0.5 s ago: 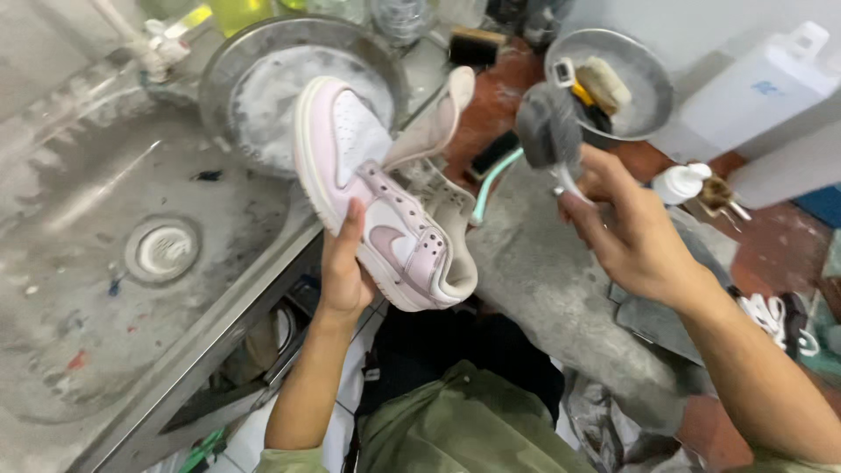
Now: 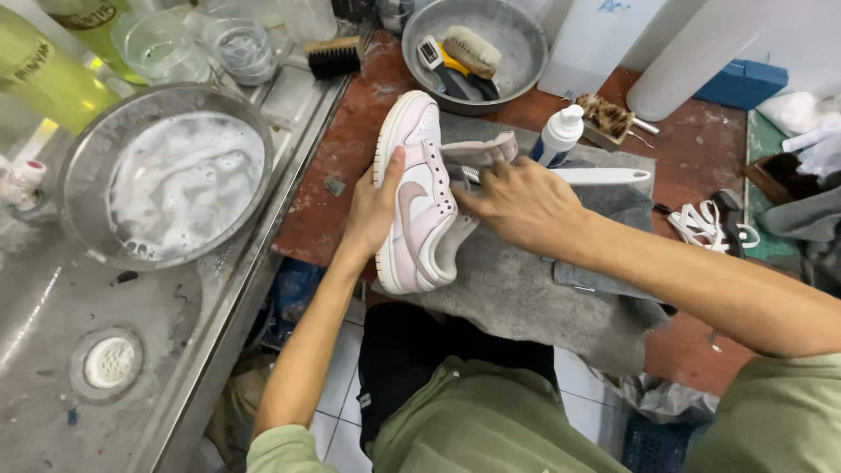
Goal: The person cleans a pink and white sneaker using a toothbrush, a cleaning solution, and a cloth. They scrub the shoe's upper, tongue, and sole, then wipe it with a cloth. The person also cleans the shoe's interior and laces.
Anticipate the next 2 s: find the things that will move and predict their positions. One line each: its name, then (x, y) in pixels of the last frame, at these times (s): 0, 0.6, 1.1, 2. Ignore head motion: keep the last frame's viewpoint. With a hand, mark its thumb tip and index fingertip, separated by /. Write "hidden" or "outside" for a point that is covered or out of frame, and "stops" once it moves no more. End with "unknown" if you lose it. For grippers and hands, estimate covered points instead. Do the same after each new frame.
pink and white sneaker: (418, 200) (428, 211) (446, 174) (451, 181)
white-handled scrub brush: (565, 176) (578, 182) (614, 192) (602, 215)
left hand: (400, 160)/(398, 165) (421, 158)/(417, 168) (404, 138)/(423, 128) (419, 169)/(403, 133)
right hand: (478, 210)/(466, 209) (478, 219)/(477, 221) (505, 196)/(487, 180) (504, 203)/(506, 205)

